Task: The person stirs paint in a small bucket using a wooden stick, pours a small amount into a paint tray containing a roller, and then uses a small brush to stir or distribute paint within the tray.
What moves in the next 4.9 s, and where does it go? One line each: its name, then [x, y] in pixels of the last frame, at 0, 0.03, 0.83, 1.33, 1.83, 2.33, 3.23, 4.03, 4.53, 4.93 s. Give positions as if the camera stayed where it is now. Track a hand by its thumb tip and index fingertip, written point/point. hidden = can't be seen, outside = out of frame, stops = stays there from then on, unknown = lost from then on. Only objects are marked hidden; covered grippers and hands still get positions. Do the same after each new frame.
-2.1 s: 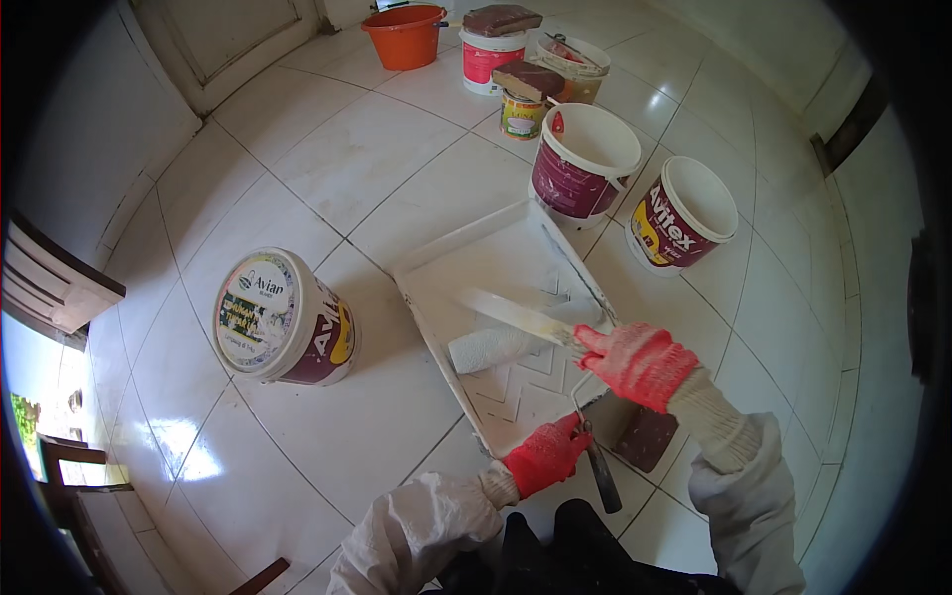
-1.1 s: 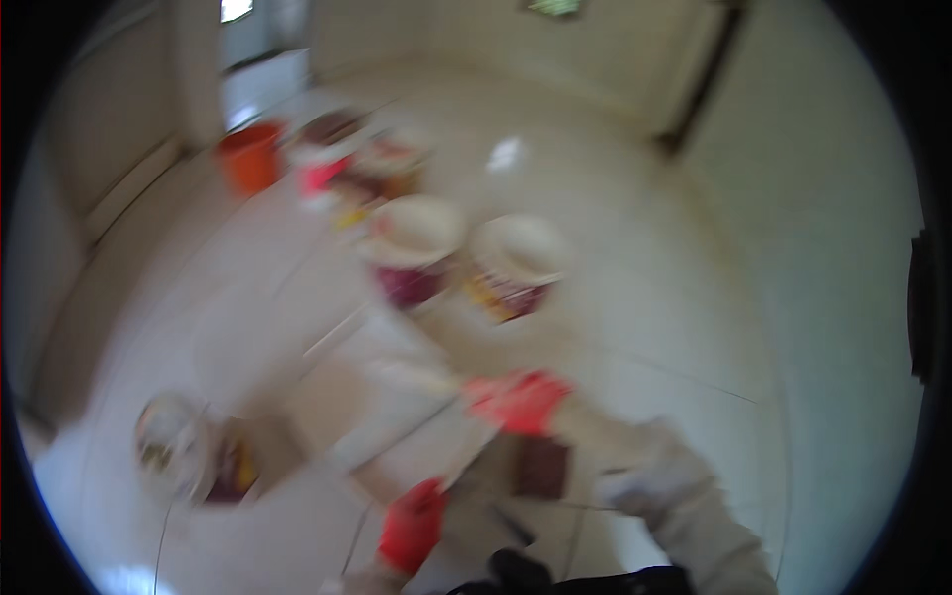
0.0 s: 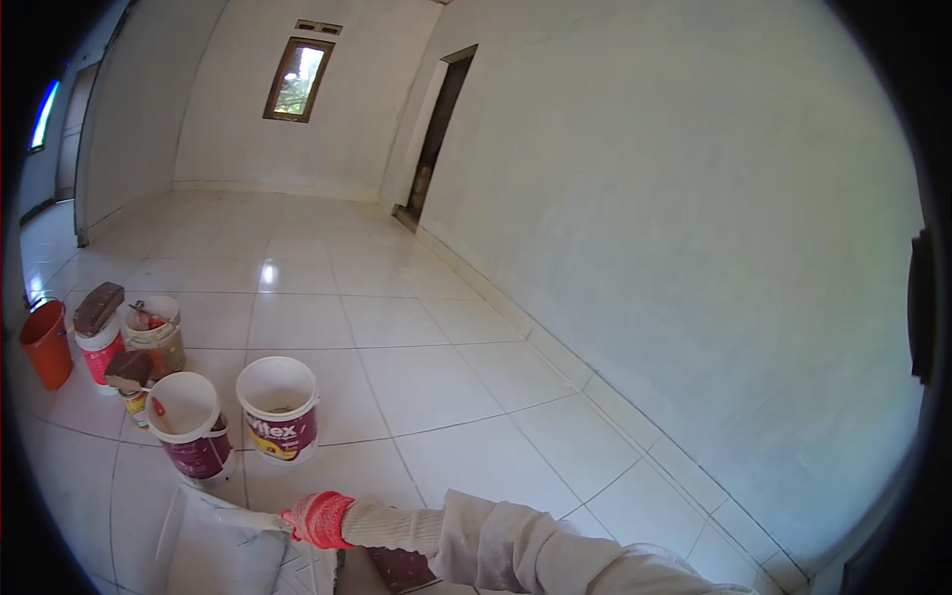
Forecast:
long paint-covered stirring blade: [268, 521] [268, 522] [264, 569] [264, 566] [265, 549] [277, 544] [267, 530] [274, 554] [254, 564] [271, 568]
right hand: [298, 542]/[294, 528] [298, 541]/[295, 527] [299, 575]/[288, 557] [296, 573]/[282, 558] [307, 557]/[294, 541] [314, 543]/[306, 528] [310, 536]/[298, 516] [308, 550]/[303, 535] [288, 574]/[274, 557] [317, 560]/[327, 563]

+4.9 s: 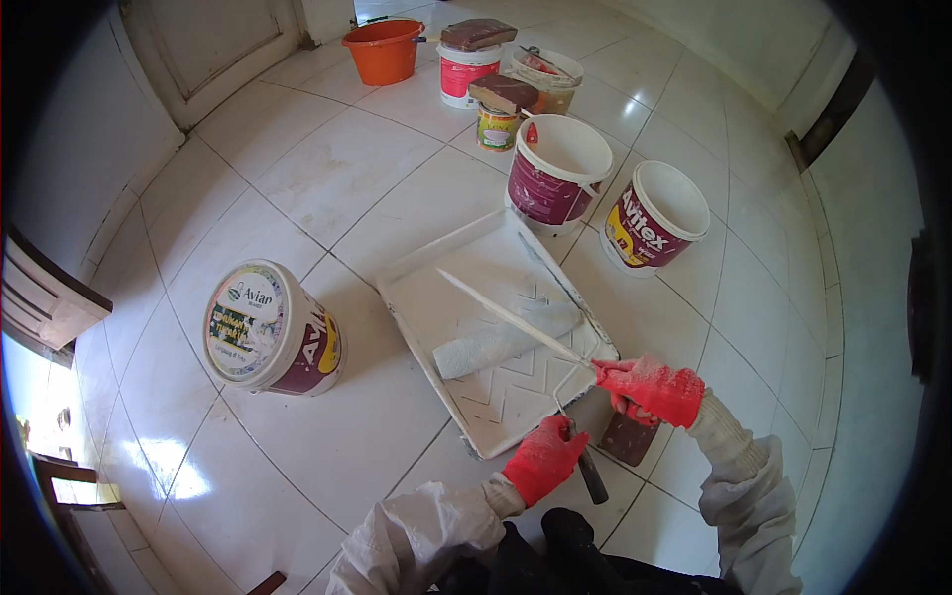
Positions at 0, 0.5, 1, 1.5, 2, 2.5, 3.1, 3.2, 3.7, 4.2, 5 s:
long paint-covered stirring blade: [550, 342] [571, 344] [576, 343] [539, 367] [466, 371] [438, 370] [438, 371] [444, 377] [477, 388] [532, 394] [562, 371]
paint roller with dark handle: [506, 339] [509, 337] [505, 327] [500, 333] [504, 328] [515, 339] [521, 341] [512, 332] [521, 357] stops
left hand: [586, 436]/[573, 427] [599, 420]/[577, 422] [596, 409]/[577, 406] [579, 392]/[581, 408] [484, 387]/[502, 392] [458, 390]/[473, 387] [456, 386]/[470, 390] [463, 390]/[478, 392] [503, 431]/[515, 407] [570, 437]/[570, 439] [602, 440]/[603, 449]
right hand: [606, 373]/[600, 381] [634, 385]/[609, 396] [627, 389]/[615, 409] [590, 420]/[584, 413] [582, 468]/[597, 442] [585, 477]/[597, 452] [597, 470]/[607, 445] [591, 463]/[604, 438] [601, 485]/[611, 473] [565, 465]/[566, 469] [607, 434]/[598, 435]

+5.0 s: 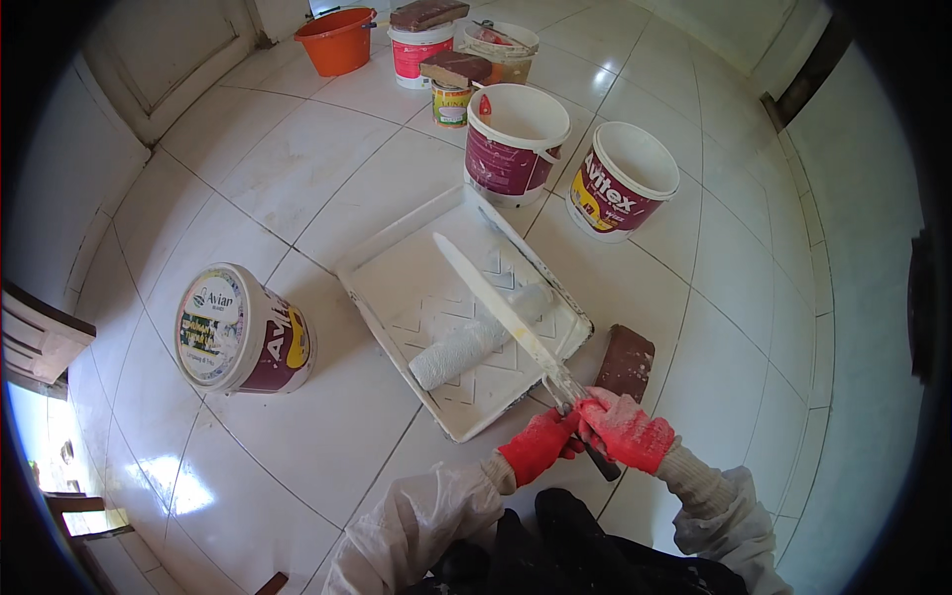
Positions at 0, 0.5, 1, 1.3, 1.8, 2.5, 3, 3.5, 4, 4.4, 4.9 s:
long paint-covered stirring blade: [533, 345] [535, 368] [568, 384] [530, 309] [524, 312] [504, 308] [509, 343] stops
paint roller with dark handle: [482, 336] [482, 340] [472, 335] [466, 337] [456, 333] [442, 334] [472, 316] [466, 361] stops
open maroon and white paint bucket: [515, 143] [515, 143] [515, 143] [515, 143] [515, 143] [515, 143] [515, 143] [530, 142] [515, 162] [558, 186] [566, 245]
left hand: [578, 413]/[582, 423] [589, 432]/[588, 439] [589, 415]/[594, 434] [588, 414]/[595, 435] [591, 414]/[595, 435] [587, 415]/[592, 436] [583, 418]/[588, 436] [568, 440]/[570, 445] [562, 452]/[564, 448] [565, 460]/[567, 463] [485, 403]/[490, 405]
right hand: [581, 408]/[573, 409] [584, 432]/[588, 417] [650, 470]/[655, 449] [595, 370]/[594, 339] [576, 359]/[571, 330] [559, 347]/[557, 318] [569, 382]/[567, 371] [555, 136]/[566, 150] [560, 147]/[562, 145] [620, 161]/[621, 147] [641, 206]/[638, 175]

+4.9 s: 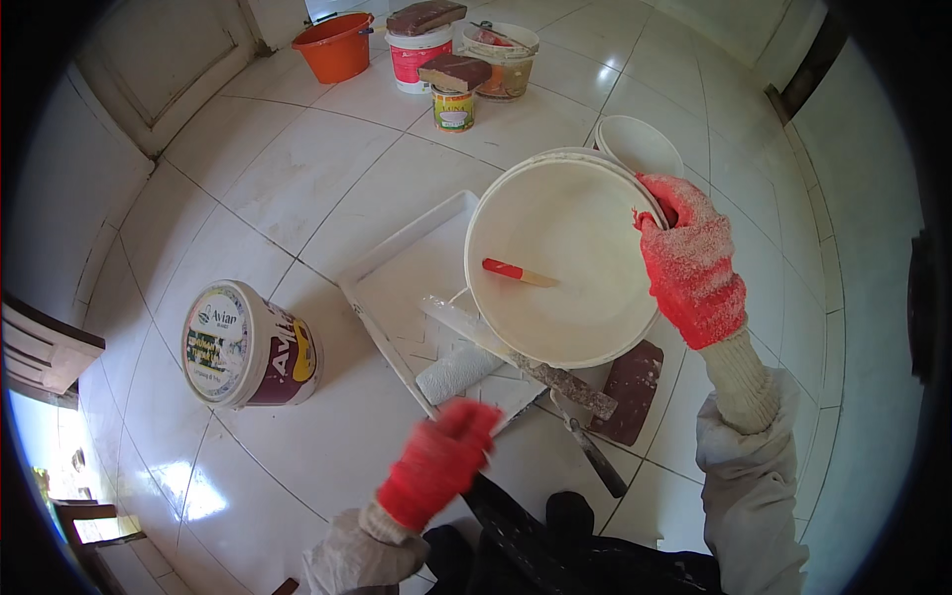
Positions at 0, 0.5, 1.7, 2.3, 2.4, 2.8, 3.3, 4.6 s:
open maroon and white paint bucket: [565, 257] [548, 287] [546, 310] [555, 313] [555, 312] [555, 312] [563, 252] [533, 171]
small brush with red-tipped handle: [525, 275] [533, 309] [497, 299] [509, 302] [507, 302] [512, 302] [516, 233] [499, 164]
left hand: [486, 419]/[492, 420] [474, 300]/[461, 290] [430, 300]/[428, 294] [432, 314]/[450, 295] [433, 316]/[451, 295] [438, 311]/[453, 293] [509, 212]/[491, 203] [490, 141]/[483, 135]
right hand: [644, 215]/[640, 182] [629, 235]/[626, 198] [632, 261]/[625, 227] [638, 281]/[628, 241] [637, 282]/[627, 242] [642, 280]/[631, 240] [638, 212]/[638, 188] [567, 243]/[579, 222]

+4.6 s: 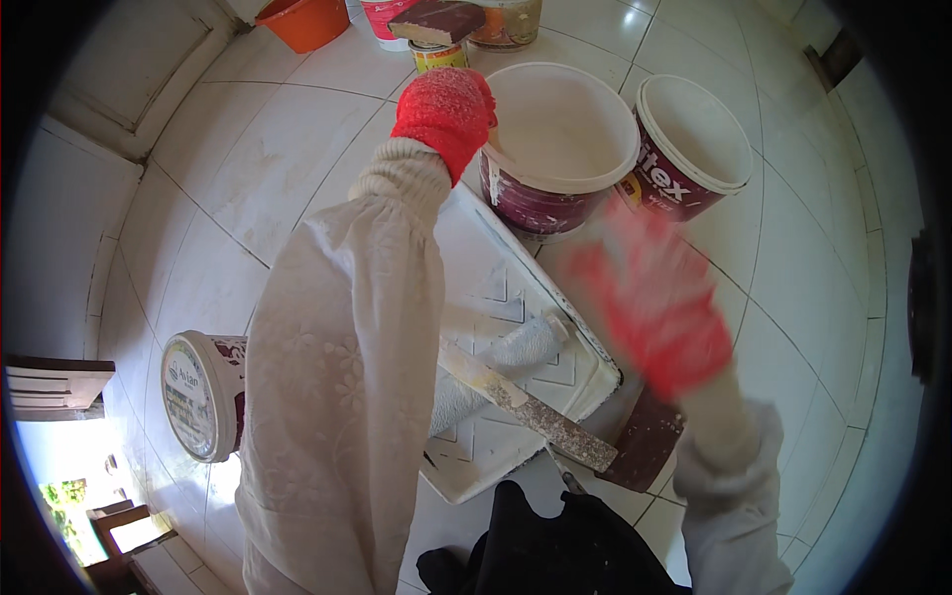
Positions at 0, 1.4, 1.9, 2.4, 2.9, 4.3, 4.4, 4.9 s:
long paint-covered stirring blade: [509, 396] [500, 396] [538, 417] [532, 388] [511, 379] [584, 330] [577, 326] [581, 335]
paint roller with dark handle: [491, 372] [480, 375] [473, 394] [466, 408] [460, 420] [455, 433] [456, 434] [464, 446]
small brush with red-tipped handle: [497, 146] [408, 171] stops
left hand: [489, 107]/[480, 98] [592, 472]/[596, 481] [607, 511]/[603, 513] [599, 553]/[595, 549] [609, 558]/[597, 557] [589, 544]/[586, 540] [591, 547]/[586, 542] [577, 535]/[574, 530]
right hand: [594, 270]/[614, 236] [569, 507]/[581, 476] [559, 476]/[574, 445] [562, 439]/[568, 393] [557, 425]/[558, 383] [629, 357]/[623, 317] [634, 348]/[628, 310] [613, 207]/[611, 183]

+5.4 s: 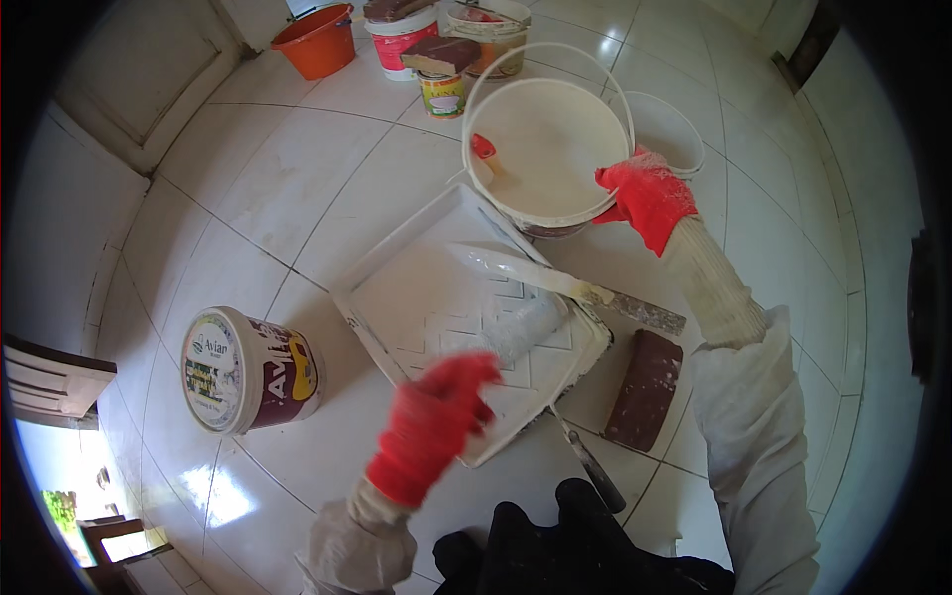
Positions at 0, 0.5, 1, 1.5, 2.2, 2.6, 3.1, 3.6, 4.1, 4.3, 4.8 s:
open maroon and white paint bucket: [547, 158] [590, 214] [619, 283] [643, 314] [645, 307] [649, 307] [640, 296] [650, 304] [659, 308] [663, 311] [666, 314]
left hand: [478, 368]/[490, 360] [471, 193]/[463, 203] [477, 257]/[468, 254] [492, 277]/[475, 269] [500, 290]/[487, 271] [506, 286]/[494, 266] [498, 286]/[499, 257] [515, 290]/[504, 268] [520, 289]/[507, 276] stops
right hand: [598, 175]/[601, 157] [651, 207]/[655, 159] [671, 257]/[680, 182] [682, 279]/[696, 203] [687, 272]/[699, 206] [692, 271]/[702, 203] [688, 261]/[700, 193] [694, 269]/[707, 201] [696, 275]/[712, 208] [694, 279]/[714, 210] [694, 286]/[713, 217]

